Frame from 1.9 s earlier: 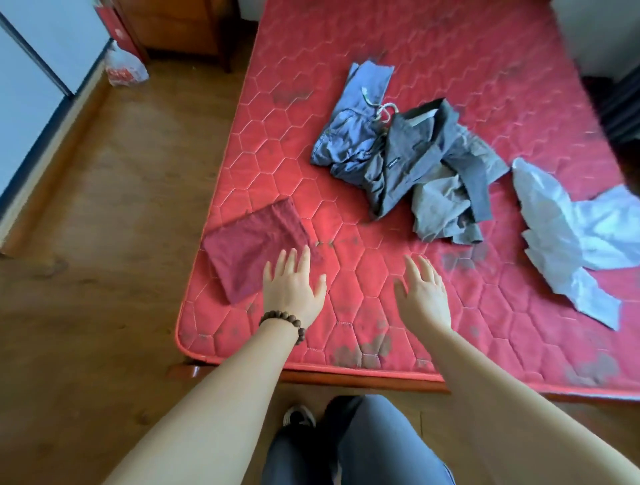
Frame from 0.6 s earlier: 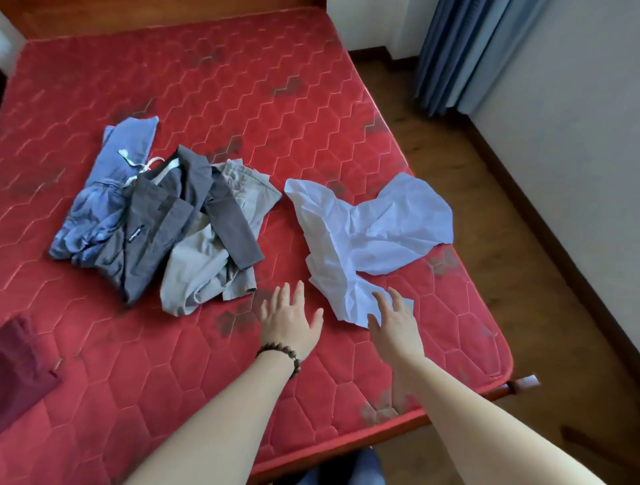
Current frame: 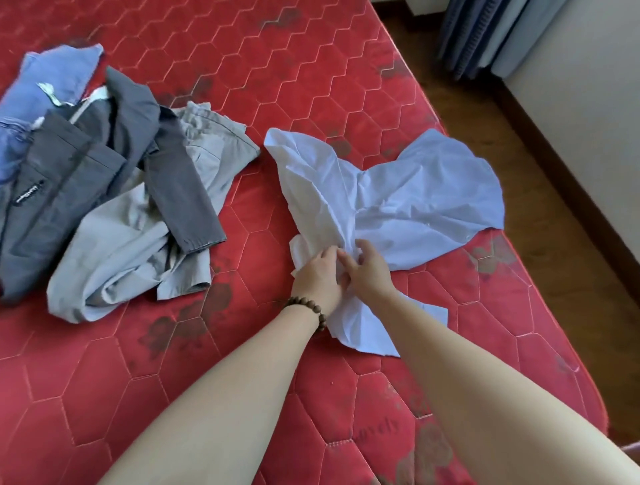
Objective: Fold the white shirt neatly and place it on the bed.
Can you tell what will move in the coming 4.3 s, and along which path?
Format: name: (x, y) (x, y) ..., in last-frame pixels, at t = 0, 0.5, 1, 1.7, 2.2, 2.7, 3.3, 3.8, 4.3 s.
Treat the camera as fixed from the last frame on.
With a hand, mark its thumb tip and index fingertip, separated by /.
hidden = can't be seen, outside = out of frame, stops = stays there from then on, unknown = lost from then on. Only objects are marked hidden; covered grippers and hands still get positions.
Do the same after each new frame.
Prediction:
white collared shirt: (365, 215) (373, 255) (319, 409) (300, 420) (285, 390) hidden hidden hidden hidden
left hand: (346, 269)/(338, 248) (314, 328)/(311, 345) outside (196, 359)/(177, 352) (117, 311)/(64, 347) unknown
right hand: (337, 249)/(350, 245) (370, 299)/(373, 325) outside (244, 314)/(261, 301) (269, 227)/(286, 237) unknown

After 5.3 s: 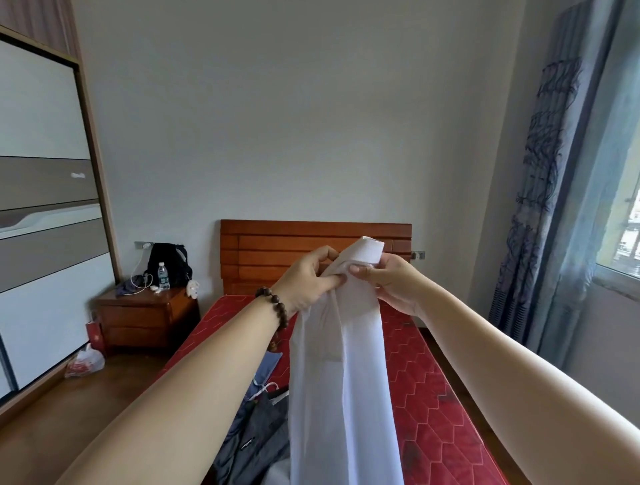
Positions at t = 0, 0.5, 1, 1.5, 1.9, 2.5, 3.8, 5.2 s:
white collared shirt: (342, 375) (348, 371) (363, 383) (350, 391) (339, 390) (362, 403) (451, 386) (409, 326)
left hand: (348, 276)/(345, 268) (342, 290)/(325, 280) (357, 289)/(351, 300) (364, 293)/(361, 302) (351, 297)/(350, 302) (349, 322)/(346, 323) (391, 362)/(379, 376) (385, 272)/(383, 274)
right hand: (346, 271)/(342, 266) (348, 258)/(350, 251) (392, 267)/(393, 258) (414, 295)/(403, 276) (401, 295)/(398, 279) (391, 284)/(388, 278) (513, 260)/(512, 254) (493, 252)/(489, 250)

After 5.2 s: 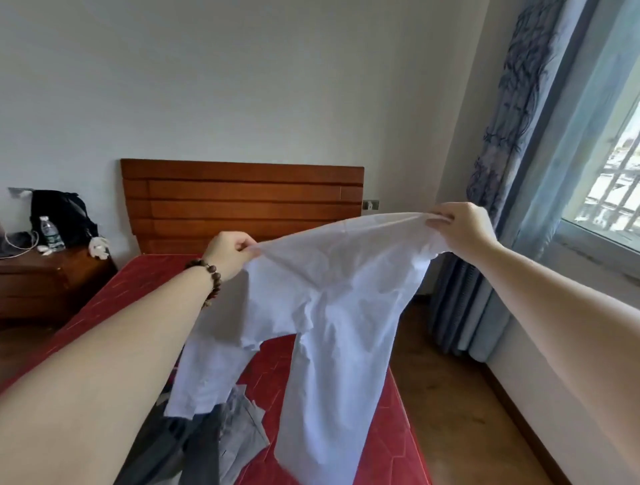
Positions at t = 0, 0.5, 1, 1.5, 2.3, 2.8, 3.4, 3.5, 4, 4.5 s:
white collared shirt: (330, 305) (338, 364) outside outside outside stops
left hand: (260, 251)/(257, 254) (261, 371)/(268, 375) outside outside outside outside outside/(312, 466) (322, 482)/(308, 456) (318, 479)/(306, 457) outside
right hand: (430, 218)/(425, 214) (449, 392)/(432, 372) outside outside outside outside outside/(341, 484) outside/(340, 469) (340, 471)/(344, 449) outside

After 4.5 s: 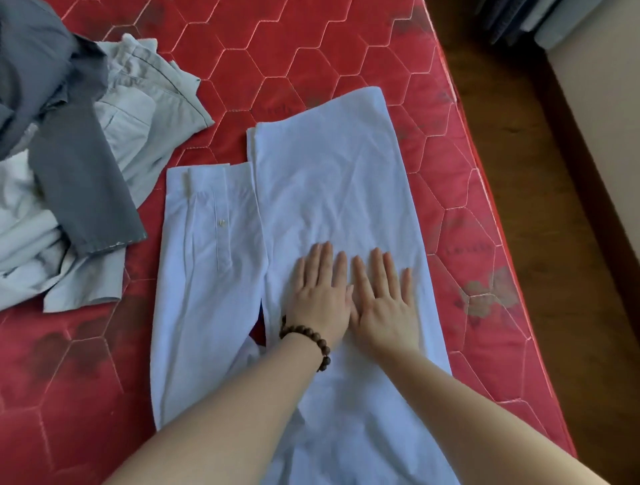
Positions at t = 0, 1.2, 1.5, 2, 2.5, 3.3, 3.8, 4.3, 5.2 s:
white collared shirt: (315, 270) (315, 270) (315, 270) (348, 278) (345, 277) (348, 282) (336, 316) (341, 348) (366, 340)
left hand: (348, 280)/(339, 247) (275, 440)/(271, 391) (187, 339)/(167, 304) (195, 242)/(183, 215) (188, 198)/(183, 199) (189, 235)/(182, 239) outside outside outside
right hand: (349, 290)/(361, 256) (361, 448)/(386, 400) (250, 336)/(262, 288) (218, 277)/(218, 237) (203, 271)/(199, 230) (185, 360)/(203, 296) (79, 459)/(133, 341) outside/(131, 454) outside/(106, 463)

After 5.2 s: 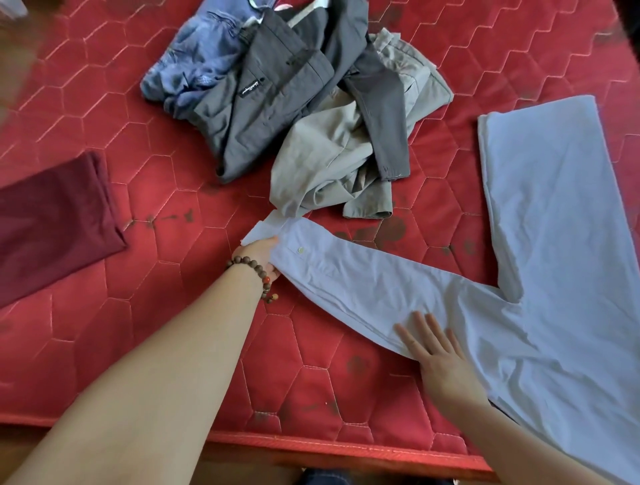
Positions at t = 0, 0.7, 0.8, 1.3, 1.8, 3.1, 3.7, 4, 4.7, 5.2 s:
white collared shirt: (530, 300) (524, 298) (511, 297) (490, 293) (481, 295) (468, 308) (442, 318) (422, 317) (499, 306) (562, 357)
left hand: (261, 236)/(260, 242) (241, 248)/(238, 241) (227, 248)/(227, 238) (201, 253)/(197, 256) (298, 293)/(295, 293) (266, 291)/(261, 294) (202, 236)/(203, 251) (205, 244)/(204, 255) (368, 306)/(333, 240) (446, 412)/(465, 355)
right hand: (435, 362)/(403, 316) (426, 359)/(409, 333) (419, 361)/(400, 335) (417, 351)/(422, 317) (460, 413)/(450, 347) (363, 360)/(385, 318) (249, 309)/(253, 273) (228, 292)/(230, 255) (422, 213)/(392, 216) outside

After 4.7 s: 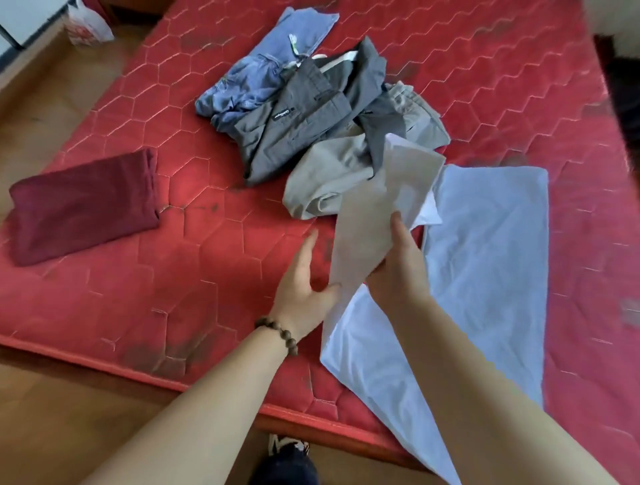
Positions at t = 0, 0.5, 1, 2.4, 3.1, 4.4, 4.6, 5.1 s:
white collared shirt: (450, 300) (506, 358) (459, 333) (473, 334) (476, 334) (477, 311) stops
left hand: (342, 280)/(323, 228) (404, 398)/(426, 348) (396, 418)/(436, 381) (438, 360)/(428, 344) (425, 371)/(444, 350) (425, 319)/(422, 324) (431, 321)/(423, 327) (437, 281)/(439, 286)
right hand: (391, 213)/(372, 218) outside (624, 394)/(623, 387) (508, 401)/(499, 366) (537, 371)/(534, 341) (523, 382)/(515, 392) (527, 390)/(519, 396) (530, 324)/(541, 330)

